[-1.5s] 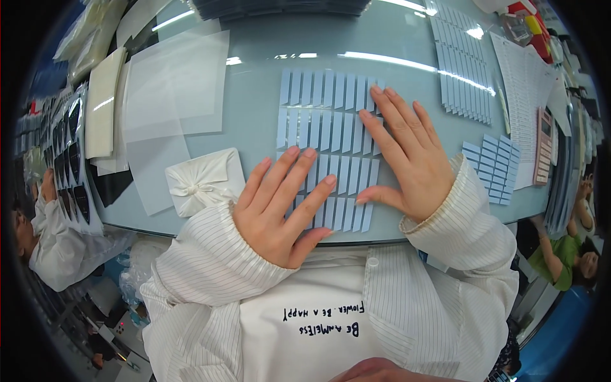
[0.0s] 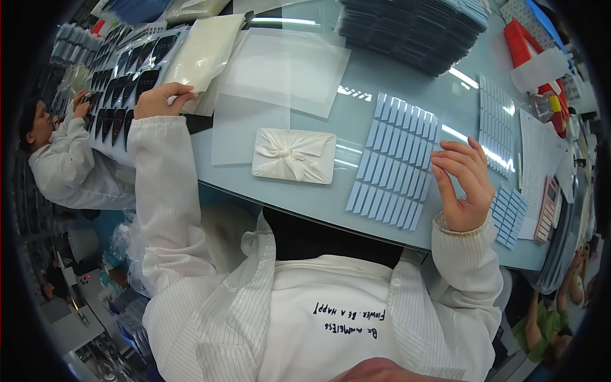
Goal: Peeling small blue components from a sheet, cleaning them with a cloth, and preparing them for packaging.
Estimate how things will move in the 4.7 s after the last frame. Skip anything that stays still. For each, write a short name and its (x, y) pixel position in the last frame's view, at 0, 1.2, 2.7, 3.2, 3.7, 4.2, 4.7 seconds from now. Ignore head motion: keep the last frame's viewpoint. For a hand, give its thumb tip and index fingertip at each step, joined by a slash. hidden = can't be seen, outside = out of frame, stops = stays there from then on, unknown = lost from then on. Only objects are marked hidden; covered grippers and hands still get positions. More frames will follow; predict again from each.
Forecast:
white cloth-wrapped block: (294, 156) (294, 156) (294, 156) (294, 156) (294, 156) (298, 232) (331, 253)
translucent white backing sheet: (204, 53) (309, 204) (334, 174) (327, 111) (300, 78) (288, 111) (288, 111)
clear plastic transfer film: (204, 53) (311, 204) (380, 143) (472, 122) (453, 122) (416, 152) (419, 160)
left hand: (187, 92)/(183, 87) (349, 185)/(362, 142) (339, 180)/(339, 161) (276, 85)/(272, 83) (269, 84)/(262, 54) (281, 240)/(296, 226) (322, 250)/(330, 246)
right hand: (439, 167)/(437, 162) (365, 230)/(356, 227) (416, 187)/(419, 176) (502, 157)/(503, 156) (494, 159)/(495, 159) (450, 170)/(452, 169) (453, 181)/(454, 181)

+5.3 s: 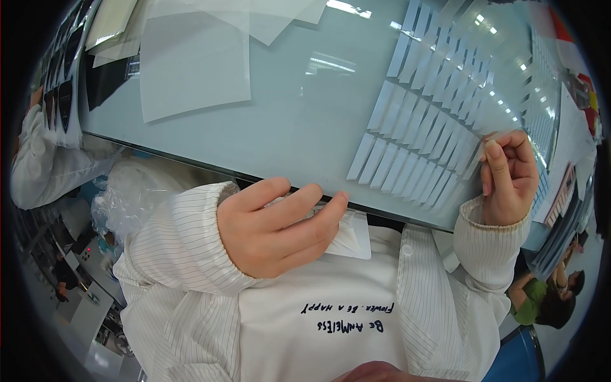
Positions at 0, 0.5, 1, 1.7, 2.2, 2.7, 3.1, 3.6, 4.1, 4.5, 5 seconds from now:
white cloth-wrapped block: (327, 231) (327, 231) (327, 231) (327, 233) (326, 234) (327, 233) (340, 231) (344, 231) (352, 235) (357, 237) (358, 239)
left hand: (308, 217)/(319, 215) (307, 215)/(319, 214) (306, 217)/(318, 216) (306, 215)/(317, 217) (305, 215)/(316, 216) (304, 212)/(317, 215) (303, 202)/(309, 208) (303, 216)/(311, 211) (312, 219)/(320, 212) (319, 224)/(324, 217) (319, 230)/(323, 220)

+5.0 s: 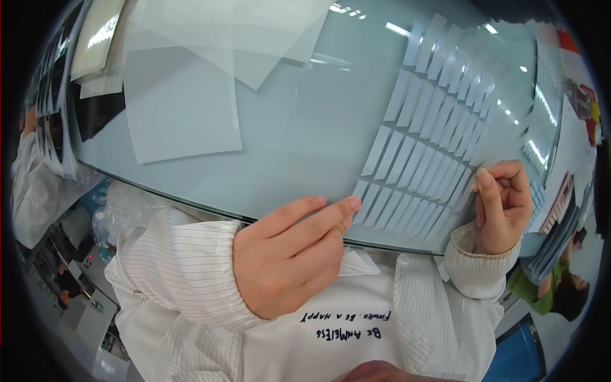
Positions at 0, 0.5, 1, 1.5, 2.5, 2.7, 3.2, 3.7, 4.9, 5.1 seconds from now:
white cloth-wrapped block: (354, 264) (356, 263) (353, 267) (353, 266) (350, 266) (345, 285) (338, 220) (395, 89) (467, 52) (402, 174)
left hand: (317, 258)/(320, 250) (321, 257)/(325, 248) (322, 261)/(326, 252) (325, 261)/(323, 256) (318, 261)/(321, 254) (313, 281)/(328, 272) (335, 217)/(372, 226) (397, 93)/(434, 101) (467, 64)/(485, 75) (412, 171)/(439, 173)
right hand: (482, 174)/(489, 172) (481, 173)/(489, 171) (478, 180)/(485, 178) (478, 182)/(486, 180) (478, 178)/(485, 178) (478, 173)/(484, 173) (471, 168)/(474, 166) (463, 159)/(464, 157) (491, 140)/(490, 127) (489, 143)/(490, 128)

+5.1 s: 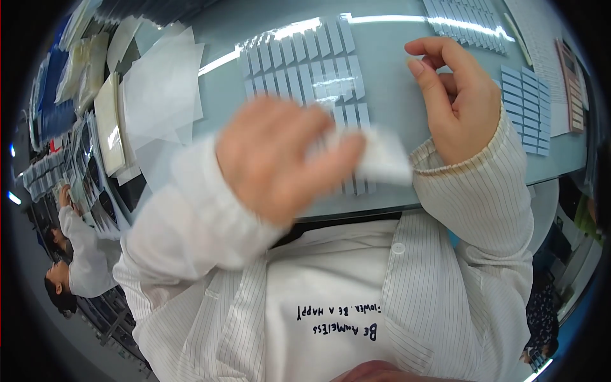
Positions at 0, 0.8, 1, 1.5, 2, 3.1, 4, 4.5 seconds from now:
white cloth-wrapped block: (358, 153) (331, 181) (303, 69) (296, 197) (199, 154) (191, 153) stops
clear plastic transfer film: (305, 100) (305, 100) (305, 100) (305, 100) (305, 100) (318, 104) (305, 110) (294, 169)
left hand: (323, 145)/(346, 131) (301, 176)/(339, 154) (272, 87)/(292, 68) (280, 195)/(293, 183) (235, 197)/(220, 159) (337, 222)/(348, 189) (333, 217)/(341, 193) (336, 216)/(342, 180)
right hand: (418, 65)/(412, 51) (418, 87)/(418, 60) (421, 83)/(419, 55) (414, 76)/(416, 46) (375, 32)/outside (366, 39)/(354, 20) (317, 207)/(291, 190) (289, 261)/(275, 251)

